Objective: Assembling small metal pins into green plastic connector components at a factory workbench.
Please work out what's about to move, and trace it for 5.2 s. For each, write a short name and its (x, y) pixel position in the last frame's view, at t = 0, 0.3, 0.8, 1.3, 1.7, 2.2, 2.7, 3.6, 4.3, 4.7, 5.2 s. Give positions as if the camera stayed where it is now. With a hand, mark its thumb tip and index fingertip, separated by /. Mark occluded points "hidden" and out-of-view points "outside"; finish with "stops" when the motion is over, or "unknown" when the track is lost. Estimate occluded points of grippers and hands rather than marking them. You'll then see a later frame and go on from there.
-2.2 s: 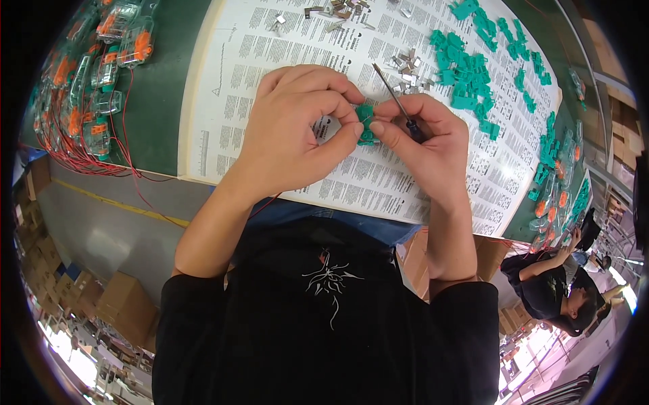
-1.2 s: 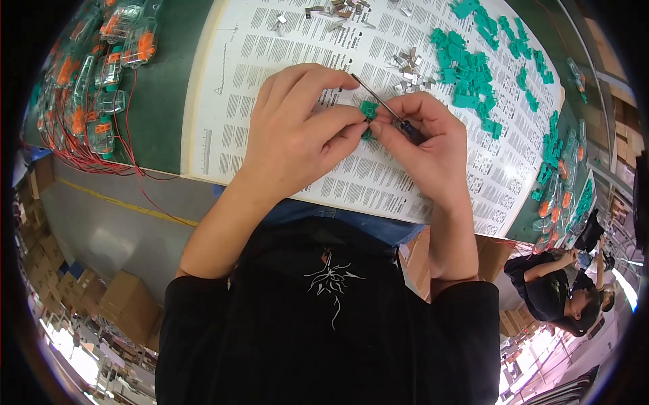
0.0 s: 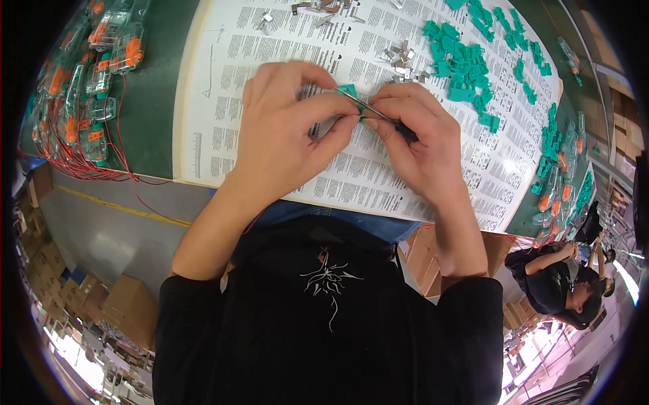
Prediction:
black-handled screwdriver: (381, 115) (377, 110) (380, 113) (380, 114) (383, 105) (375, 95) (421, 112) (395, 124) (394, 125) (386, 126) (374, 119)
green plastic connector: (352, 101) (353, 106) (357, 113) (356, 114) (355, 114) (357, 110) stops
red and black wire lead: (250, 225) (322, 122) (328, 128) (332, 128) (329, 129) (327, 126) (323, 134) stops
left hand: (340, 120)/(340, 110) (338, 130)/(345, 107) (343, 128)/(353, 102) (346, 134)/(350, 105) (347, 134)/(350, 105) (345, 134)/(344, 111) (340, 120)/(335, 121) (340, 120)/(330, 125) (342, 121)/(329, 127) (342, 120)/(330, 127) (341, 122)/(333, 124)
right hand: (371, 119)/(375, 109) (366, 115)/(370, 105) (371, 119)/(375, 112) (373, 124)/(375, 113) (378, 120)/(379, 110) (376, 117)/(381, 111) (404, 128)/(398, 115) (415, 135)/(398, 124) (408, 135)/(393, 126) (403, 144)/(382, 129) (408, 143)/(386, 120)

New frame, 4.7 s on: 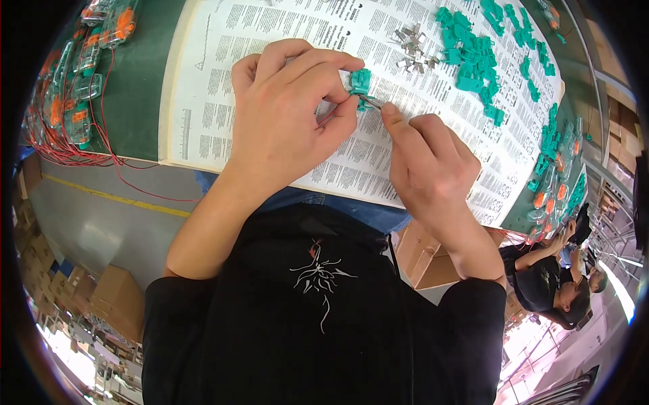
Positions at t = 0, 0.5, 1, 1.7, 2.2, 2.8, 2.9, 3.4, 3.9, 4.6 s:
black-handled screwdriver: (389, 111) (379, 102) (412, 98) (403, 89) (409, 91) (402, 85) (437, 78) (402, 95) (430, 104) (371, 135)
right hand: (407, 130)/(386, 114) (414, 129)/(391, 104) (416, 99)/(407, 94) (418, 93)/(416, 92) (420, 99)/(412, 100) (443, 95)/(434, 88) (430, 91)/(421, 84) (409, 106)/(405, 96) (392, 104)/(393, 80) (373, 123)/(359, 113)

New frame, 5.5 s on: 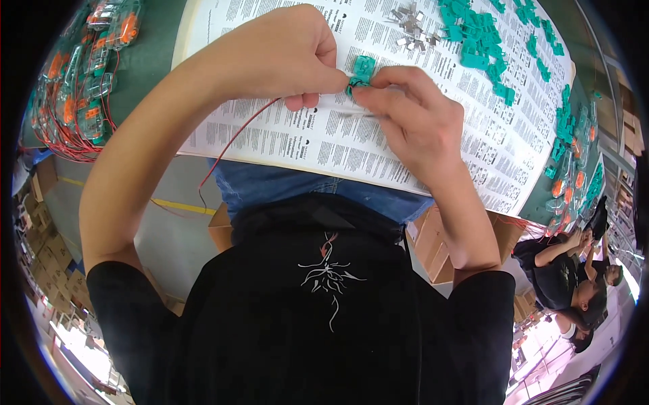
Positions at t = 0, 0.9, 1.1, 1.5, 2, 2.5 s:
black-handled screwdriver: (375, 115) (394, 65) (390, 61) (394, 82) (400, 100) (450, 196)
green plastic connector: (360, 76) (366, 76) (367, 74) (368, 77) (368, 85) (388, 151)
left hand: (339, 85)/(316, 90) (335, 87)/(319, 92) (336, 79)/(318, 90) (340, 86)/(319, 90) (343, 87)/(347, 71) (372, 148)/(377, 129)
right hand: (384, 105)/(364, 93) (370, 95)/(381, 86) (371, 93)/(381, 85) (380, 98)/(380, 64) (381, 99)/(376, 85) (392, 157)/(394, 140)

